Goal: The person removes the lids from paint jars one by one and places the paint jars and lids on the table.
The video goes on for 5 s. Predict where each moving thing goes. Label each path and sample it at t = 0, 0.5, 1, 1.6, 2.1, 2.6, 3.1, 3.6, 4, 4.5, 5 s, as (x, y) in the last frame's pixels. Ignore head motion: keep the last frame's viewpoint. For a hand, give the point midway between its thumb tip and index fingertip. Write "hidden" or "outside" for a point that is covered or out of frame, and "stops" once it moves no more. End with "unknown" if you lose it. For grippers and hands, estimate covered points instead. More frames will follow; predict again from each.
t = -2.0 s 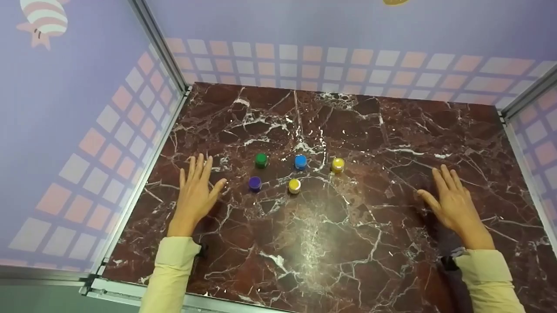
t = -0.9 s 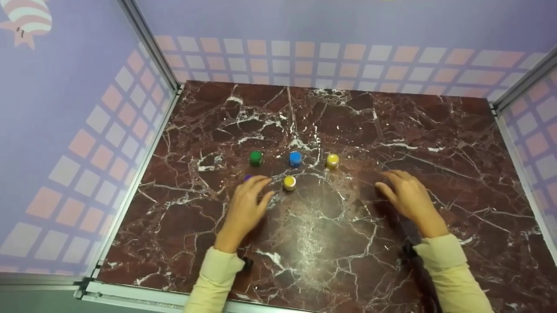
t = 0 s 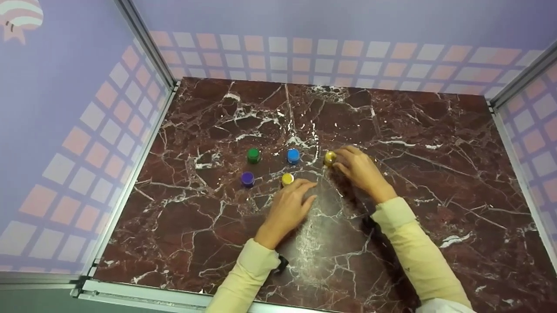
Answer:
small yellow paint jar: (329, 161) (329, 160) (331, 169) (334, 181) (336, 196) (331, 207) (327, 214) stops
yellow paint jar lid: (330, 156) (330, 157) (332, 166) (335, 179) (338, 194) (333, 204) (330, 212) stops
left hand: (312, 186) (316, 184) (319, 185) (320, 187) (323, 195) (327, 205) (326, 212) (327, 213) (326, 216) stops
right hand: (331, 155) (323, 155) (325, 162) (329, 177) (331, 190) (329, 200) (328, 210) stops

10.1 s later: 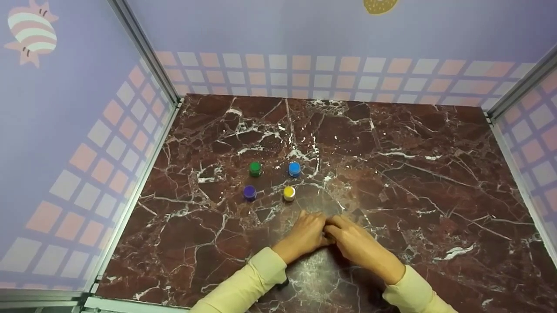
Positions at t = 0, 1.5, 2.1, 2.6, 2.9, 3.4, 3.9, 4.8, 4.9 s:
right hand: (325, 230) (329, 226) (325, 228) (327, 231) (328, 231) (331, 217) (327, 227) (326, 232) (326, 232)

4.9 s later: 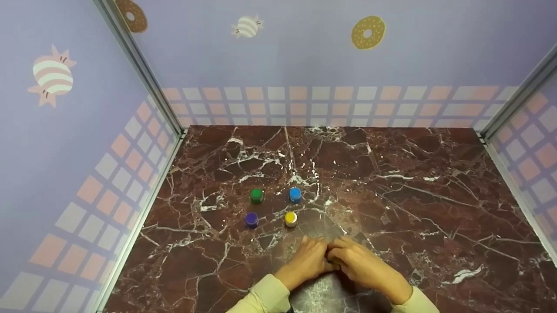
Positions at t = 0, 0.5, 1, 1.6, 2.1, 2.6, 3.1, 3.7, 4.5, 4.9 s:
yellow paint jar lid: (336, 255) (336, 255) (337, 254) hidden hidden hidden hidden hidden (353, 253) (360, 245)
right hand: (329, 258) (334, 245) (330, 248) (329, 252) (329, 254) (329, 256) (330, 256) (333, 255) (346, 250) (356, 244)

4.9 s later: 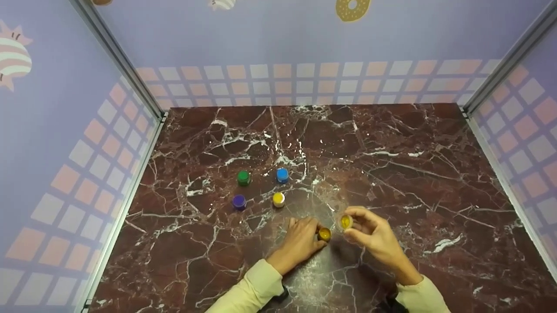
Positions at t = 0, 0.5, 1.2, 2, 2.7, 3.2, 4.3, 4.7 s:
small yellow paint jar: (324, 234) (324, 234) (323, 231) (327, 211) (329, 201) (331, 193) (329, 173) (329, 169)
yellow paint jar lid: (346, 222) (355, 216) (362, 220) (369, 227) (364, 236) (361, 240) stops
left hand: (319, 232) (321, 232) (320, 229) (321, 212) (324, 201) (326, 194) (326, 172) (326, 169)
right hand: (342, 221) (352, 213) (359, 217) (364, 224) (358, 233) (355, 239) stops

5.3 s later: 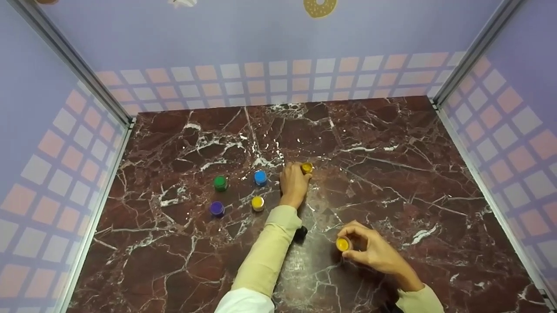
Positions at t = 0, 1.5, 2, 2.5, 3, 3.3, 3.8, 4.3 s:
yellow paint jar lid: (343, 244) (344, 246) (343, 245) (342, 245) (338, 241) (336, 240) (333, 235) (333, 228)
left hand: (304, 167) (302, 168) (301, 169) (298, 171) (299, 178) (288, 185) (256, 193) (253, 201)
right hand: (338, 243) (338, 244) (337, 245) (336, 244) (333, 241) (331, 240) (327, 235) (327, 228)

